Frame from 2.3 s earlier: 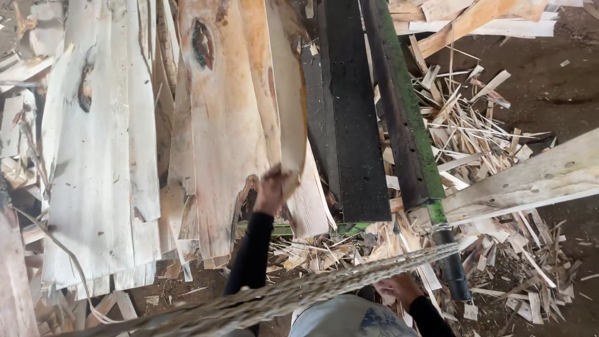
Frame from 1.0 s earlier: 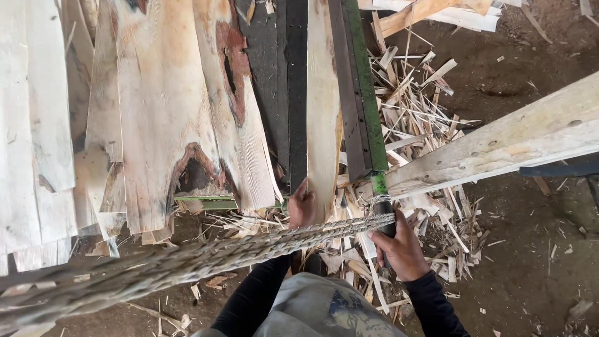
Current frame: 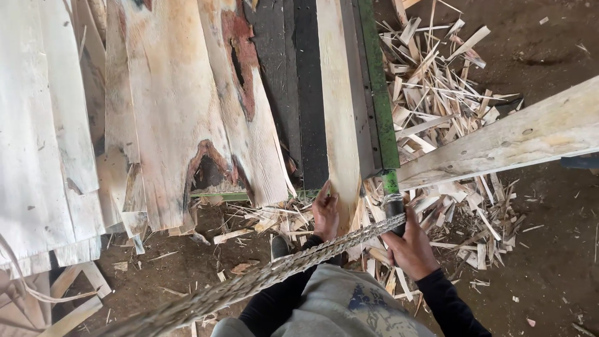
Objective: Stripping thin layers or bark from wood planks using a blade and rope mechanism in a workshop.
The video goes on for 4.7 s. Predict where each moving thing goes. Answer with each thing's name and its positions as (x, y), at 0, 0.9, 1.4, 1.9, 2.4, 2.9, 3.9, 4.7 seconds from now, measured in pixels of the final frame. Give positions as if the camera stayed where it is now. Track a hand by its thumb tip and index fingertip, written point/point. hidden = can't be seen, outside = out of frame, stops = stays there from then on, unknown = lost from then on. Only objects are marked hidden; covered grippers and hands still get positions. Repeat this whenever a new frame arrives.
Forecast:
long pale wood veneer strip: (339, 112) (337, 121) (342, 122) (343, 122) (344, 123) (342, 128) (333, 132) (265, 100)
green cutter blade lever with black handle: (376, 98) (371, 105) (376, 108) (377, 111) (380, 114) (381, 114) (384, 109) (399, 115)
left hand: (335, 195)/(329, 181) (330, 195)/(325, 182) (336, 191)/(327, 174) (341, 187)/(334, 168) (343, 185)/(336, 166) (339, 182)/(331, 162) (325, 193)/(331, 191) (297, 124)/(297, 117)
right hand: (383, 236)/(394, 204) (382, 234)/(387, 218) (376, 229)/(384, 216) (382, 233)/(391, 218) (386, 235)/(395, 216) (386, 232)/(397, 216) (392, 226)/(380, 210) (396, 205)/(389, 200)

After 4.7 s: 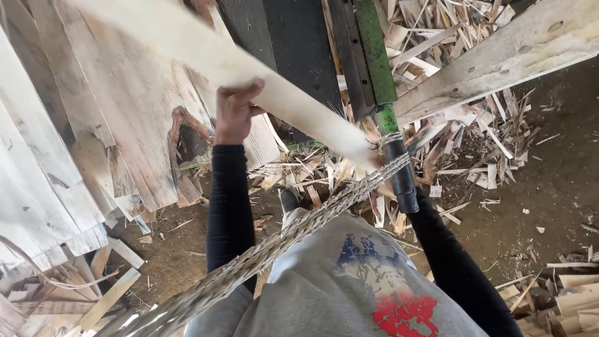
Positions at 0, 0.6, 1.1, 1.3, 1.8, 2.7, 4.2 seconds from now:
long pale wood veneer strip: (220, 62) (161, 124) (161, 130) (152, 137) (176, 153) hidden hidden
green cutter blade lever with black handle: (370, 51) (340, 55) (316, 74) (304, 78) (257, 78) stops
left hand: (259, 82)/(261, 76) (241, 105)/(240, 104) (244, 104)/(244, 103) (244, 111)/(245, 109) (268, 161)/(269, 157) (205, 211)/(207, 203) (268, 109)/(259, 95)
right hand: (389, 154)/(381, 150) (376, 195)/(378, 149) (351, 185)/(360, 164) (353, 190)/(360, 169) (361, 175)/(366, 167) (241, 212)/(235, 203) (312, 99)/(310, 97)

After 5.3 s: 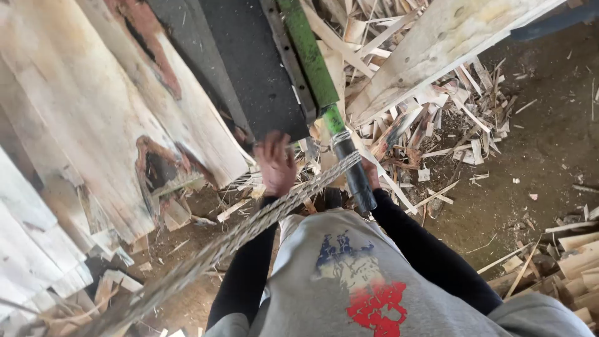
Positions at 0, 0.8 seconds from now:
left hand: (291, 147)/(284, 135) (319, 187)/(320, 182)
right hand: (361, 158)/(350, 159) (334, 191)/(333, 185)

